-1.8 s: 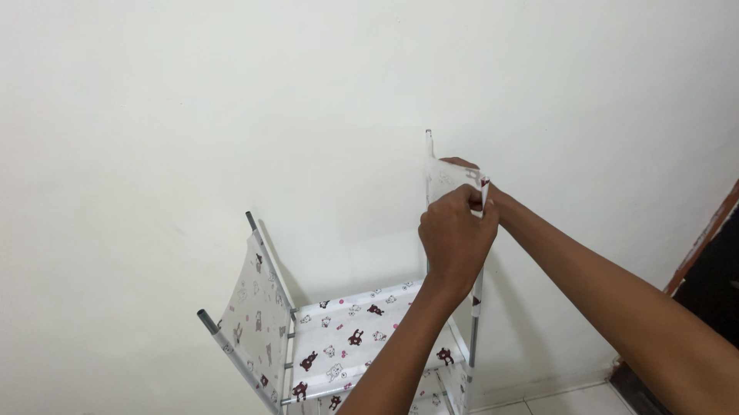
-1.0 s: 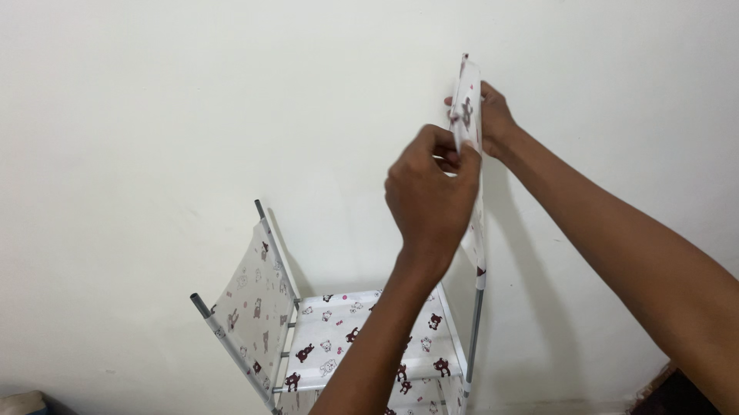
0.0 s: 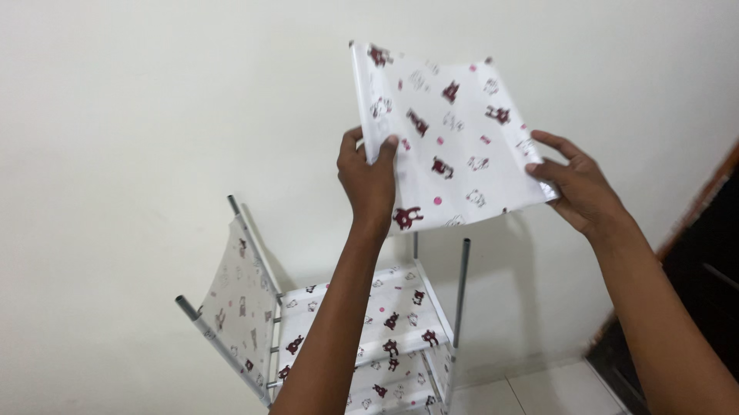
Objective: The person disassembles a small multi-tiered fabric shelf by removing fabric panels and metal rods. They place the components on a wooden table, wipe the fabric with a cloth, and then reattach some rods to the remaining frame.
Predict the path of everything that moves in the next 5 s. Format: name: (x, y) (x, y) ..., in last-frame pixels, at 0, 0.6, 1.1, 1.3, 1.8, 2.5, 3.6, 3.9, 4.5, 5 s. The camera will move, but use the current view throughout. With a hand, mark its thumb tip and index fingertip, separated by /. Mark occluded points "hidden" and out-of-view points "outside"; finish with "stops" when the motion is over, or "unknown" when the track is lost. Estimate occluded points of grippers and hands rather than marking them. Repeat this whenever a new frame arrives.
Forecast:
white bear-print fabric panel: (448, 141) (694, 301) outside hidden hidden hidden hidden hidden hidden hidden
left hand: (393, 140)/(376, 134) (578, 286)/(561, 238) outside outside unknown
right hand: (531, 170)/(533, 140) outside unknown

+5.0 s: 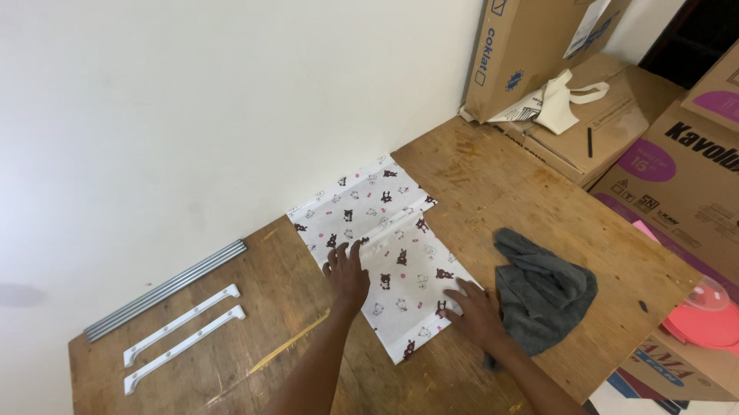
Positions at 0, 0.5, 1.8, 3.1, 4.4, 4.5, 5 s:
left hand: (364, 275)/(359, 247) (388, 318)/(380, 285) (367, 272)/(340, 252) outside unknown
right hand: (443, 314)/(445, 292) (479, 301)/(482, 274) (454, 274)/(457, 240) outside unknown

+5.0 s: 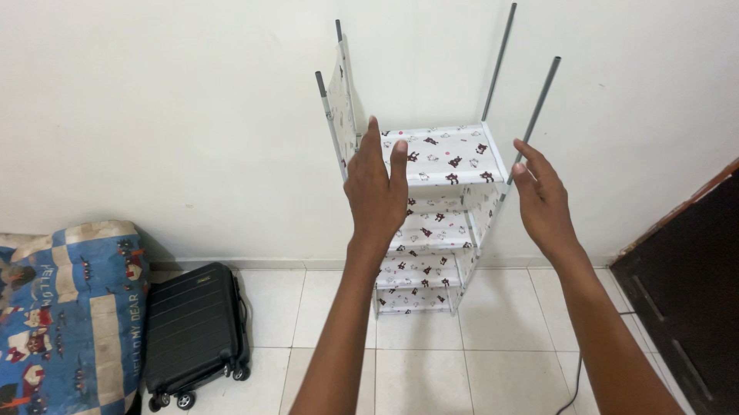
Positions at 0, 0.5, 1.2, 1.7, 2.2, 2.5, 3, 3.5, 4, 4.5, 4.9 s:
white bear-print fabric panel: (342, 113) (342, 113) (342, 116) (331, 67) (320, 46) (321, 30) outside outside (442, 33) (553, 89) (678, 224)
left hand: (404, 143)/(374, 119) (358, 86)/(333, 70) (333, 97)/(331, 95) (331, 43)/(319, 46) (315, 19)/(313, 24) outside/(306, 2) outside outside (384, 67)/(379, 63) (490, 89)/(480, 71) (581, 204)/(588, 168)
right hand: (517, 167)/(518, 146) (443, 124)/(440, 113) (385, 180)/(384, 166) (392, 184)/(390, 168) (378, 168)/(379, 153) (352, 88)/(356, 65) (305, 51)/outside outside (504, 46)/(513, 28) (603, 151)/(646, 131) outside

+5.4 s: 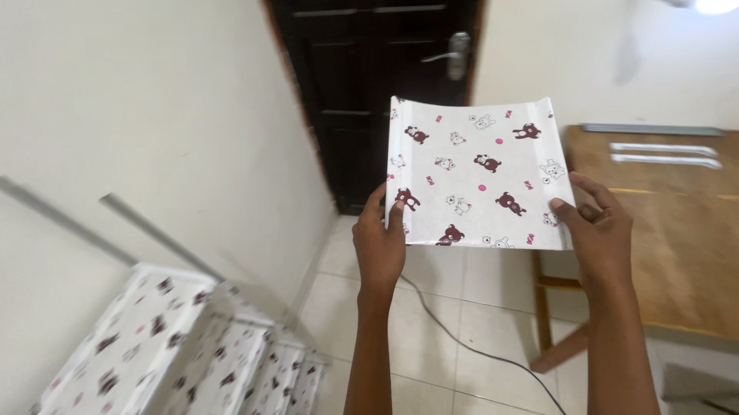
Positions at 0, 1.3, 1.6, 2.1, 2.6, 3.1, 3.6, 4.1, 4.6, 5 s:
white bear-print fabric panel: (477, 175) outside outside outside outside outside outside stops
left hand: (400, 200)/(388, 184) outside outside outside outside outside outside outside outside outside
right hand: (553, 205)/(569, 176) outside outside outside outside outside outside outside outside outside

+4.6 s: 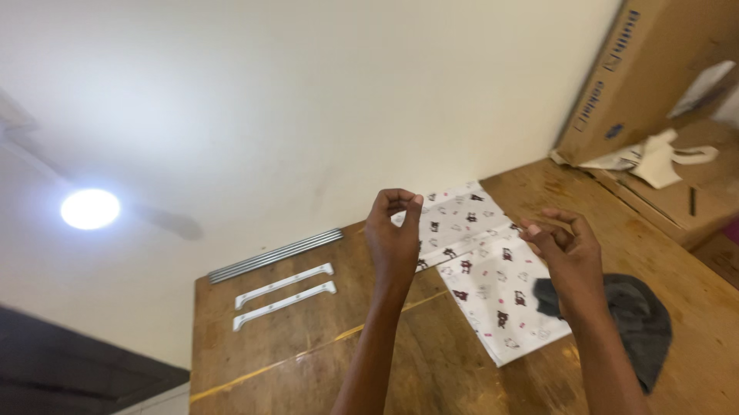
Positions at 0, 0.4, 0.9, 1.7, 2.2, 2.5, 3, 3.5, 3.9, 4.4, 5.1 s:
left hand: (421, 195)/(412, 194) (284, 258)/(288, 244) outside unknown
right hand: (533, 227)/(542, 216) (431, 248)/(424, 241) (250, 351)/(259, 306) outside outside unknown

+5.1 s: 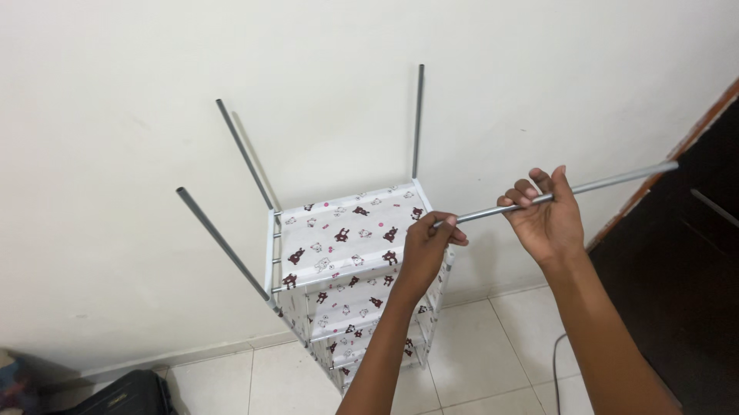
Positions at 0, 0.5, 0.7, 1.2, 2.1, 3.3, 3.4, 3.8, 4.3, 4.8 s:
gray metal rod: (554, 195) (620, 273) (688, 325) outside hidden outside outside outside stops
left hand: (451, 217)/(458, 220) (496, 239)/(508, 241) (553, 254)/(567, 256) outside outside outside outside outside outside outside
right hand: (559, 162)/(533, 172) (734, 309)/outside outside outside unknown

